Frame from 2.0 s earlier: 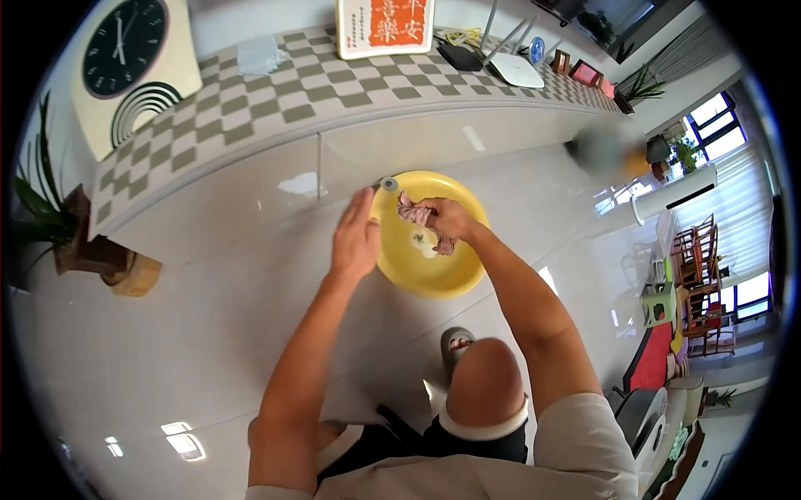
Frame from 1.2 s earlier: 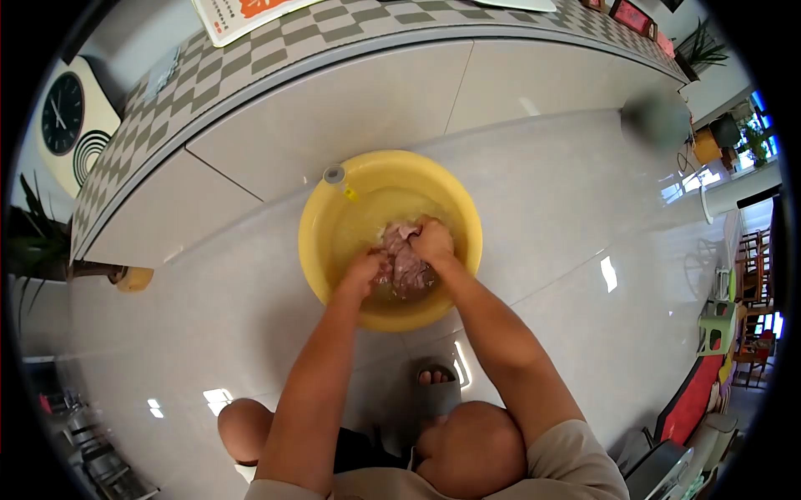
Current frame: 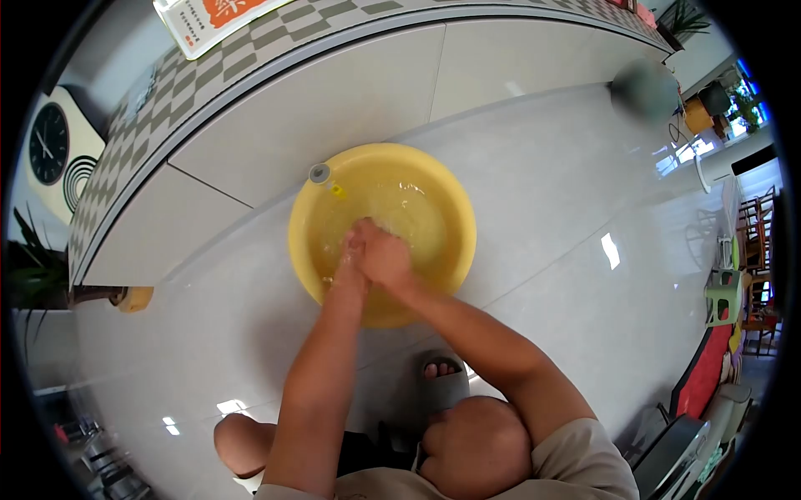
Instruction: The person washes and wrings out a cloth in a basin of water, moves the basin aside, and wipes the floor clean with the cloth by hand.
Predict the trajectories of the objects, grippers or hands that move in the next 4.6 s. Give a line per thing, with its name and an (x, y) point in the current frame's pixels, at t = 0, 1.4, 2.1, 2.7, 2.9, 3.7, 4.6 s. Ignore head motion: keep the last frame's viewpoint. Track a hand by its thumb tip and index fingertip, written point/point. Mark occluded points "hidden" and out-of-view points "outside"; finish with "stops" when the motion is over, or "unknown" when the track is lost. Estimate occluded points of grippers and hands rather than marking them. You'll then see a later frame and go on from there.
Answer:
pink striped cloth: (359, 241) (375, 242) (382, 245) (390, 241) (386, 226) (381, 240) (388, 229)
left hand: (353, 222)/(369, 219) (347, 230)/(362, 231) (363, 215)/(376, 219) (380, 256)/(373, 238) (384, 247)/(381, 245) (387, 254)/(383, 251) (374, 237)/(370, 241)
right hand: (353, 240)/(363, 233) (397, 218)/(404, 217) (381, 210)/(391, 214) (402, 240)/(396, 219) (400, 220)/(401, 204) (392, 230)/(382, 220) (399, 231)/(395, 223)

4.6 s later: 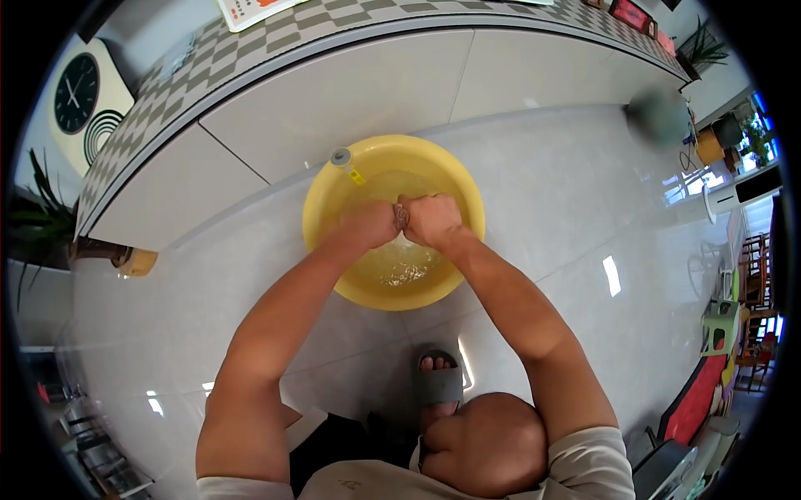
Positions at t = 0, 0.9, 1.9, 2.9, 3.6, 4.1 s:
pink striped cloth: (400, 216) (422, 187) (413, 185) (164, 233) (218, 326) (283, 324)
left hand: (387, 222)/(382, 226) (356, 190)/(348, 196) (396, 213)/(386, 199) (162, 231)/(170, 226) (224, 316)/(222, 306) (248, 318)/(237, 305)
right hand: (412, 219)/(408, 211) (437, 208)/(441, 202) (423, 213)/(437, 188) (205, 181)/(213, 189) (251, 281)/(260, 279) (294, 323)/(298, 297)

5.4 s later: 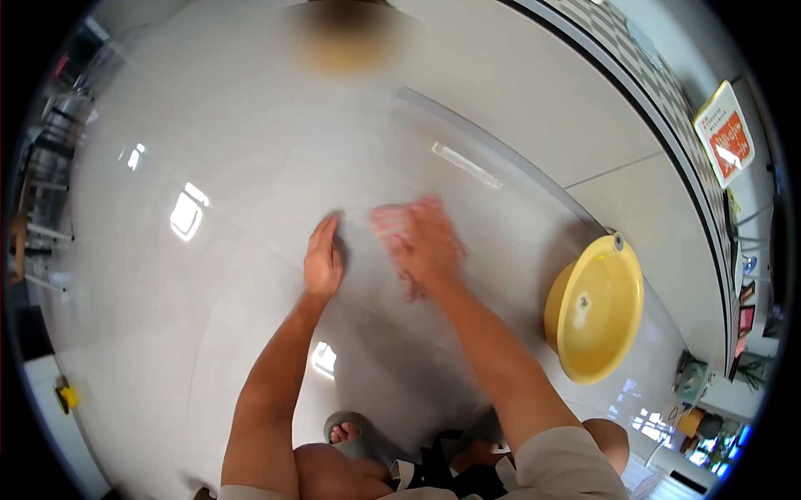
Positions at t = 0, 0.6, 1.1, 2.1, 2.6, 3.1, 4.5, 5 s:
yellow plastic basin: (596, 309) (596, 309) (596, 309) (596, 308) (580, 296) (520, 266) (177, 443) (201, 490)
pink striped cloth: (419, 241) (305, 266) (314, 280) (297, 282) stops
left hand: (332, 248)/(335, 219) (269, 282)/(265, 257) (258, 325)/(251, 301) (562, 296)/(561, 281) (551, 284)/(550, 280) (459, 263)/(461, 257) outside/(190, 496) outside
right hand: (396, 241)/(414, 208) (287, 264)/(299, 232) (297, 270)/(318, 244) (624, 314)/(633, 298) (623, 323)/(632, 316) (593, 275)/(592, 276) (152, 376)/(148, 372) (173, 462)/(168, 460)

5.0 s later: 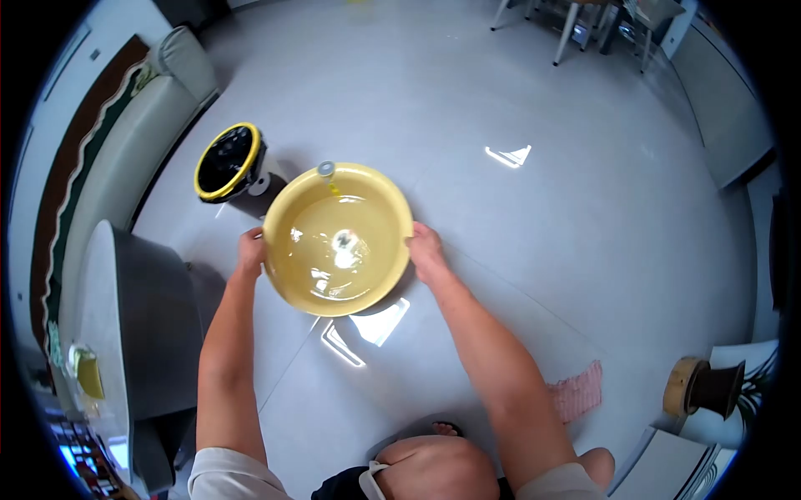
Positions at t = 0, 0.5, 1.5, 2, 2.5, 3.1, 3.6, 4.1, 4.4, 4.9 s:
pink striped cloth: (573, 394) (573, 394) (583, 312) (567, 368) (553, 355) (550, 348) (543, 350) (565, 375) (587, 330) (586, 375)
left hand: (271, 238)/(269, 229) (295, 209)/(293, 193) (526, 306)/(529, 284) (525, 307)/(528, 285) (523, 291)/(524, 268) (522, 290)/(522, 267) (505, 282)/(514, 264) (517, 288)/(523, 272) (523, 293)/(532, 279) (587, 327)/(601, 321)
right hand: (406, 238)/(401, 224) (459, 266)/(462, 248) (577, 304)/(599, 303) (565, 356)/(586, 355) (542, 346)/(568, 342) (541, 334)/(567, 335) (533, 345)/(561, 338) (560, 369)/(583, 368) (583, 317)/(601, 320) (580, 367)/(602, 366)

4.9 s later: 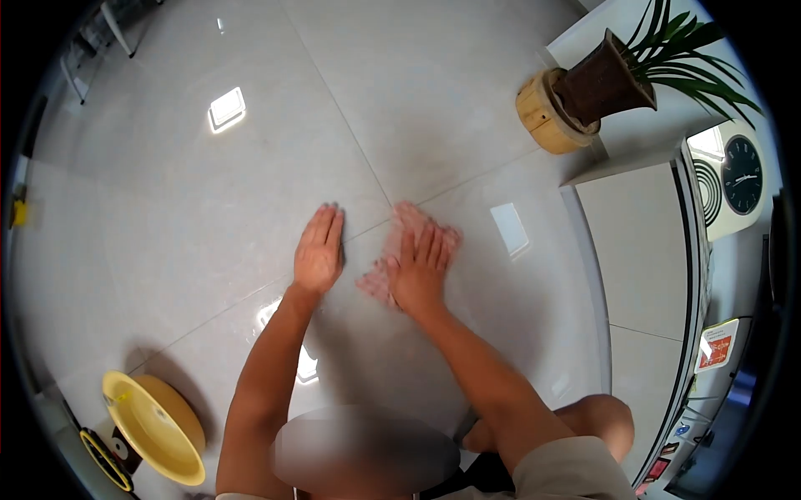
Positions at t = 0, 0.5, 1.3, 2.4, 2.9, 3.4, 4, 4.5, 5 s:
pink striped cloth: (411, 254) (438, 210) (444, 195) (343, 138) (320, 120) (336, 163) (304, 134) (331, 166) (327, 185)
left hand: (333, 238)/(338, 213) (330, 222)/(327, 198) (328, 221)/(325, 198) (331, 221)/(324, 198) (329, 218)/(319, 199) (312, 235)/(307, 216) (303, 250)/(291, 231) (303, 267)/(293, 246) (286, 301)/(275, 279)
right hand: (390, 262)/(412, 232) (417, 204)/(446, 185) (429, 205)/(440, 174) (324, 155)/(328, 123) (303, 134)/(307, 104) (309, 188)/(318, 151) (281, 148)/(289, 119) (314, 184)/(312, 149) (315, 212)/(312, 173)

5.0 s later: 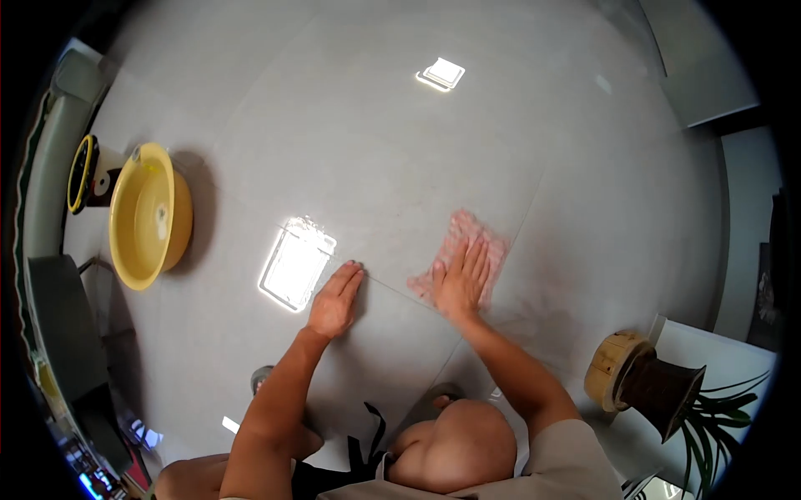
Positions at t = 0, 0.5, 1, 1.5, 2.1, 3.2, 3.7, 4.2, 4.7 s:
pink striped cloth: (462, 261) (402, 227) (397, 265) (363, 204) (352, 205) (458, 238) (414, 165) (416, 144) (478, 177)
left hand: (348, 292)/(360, 273) (321, 287)/(328, 265) (295, 223)/(282, 201) (284, 223)/(277, 199) (283, 219)/(278, 195) (310, 182)/(294, 163) (314, 179)/(293, 160) stops
right hand: (434, 266)/(463, 242) (393, 240)/(397, 204) (369, 294)/(374, 257) (334, 222)/(339, 189) (321, 220)/(333, 187) (433, 225)/(472, 213) (386, 162)/(410, 139) (392, 138)/(418, 118) (462, 162)/(489, 149)

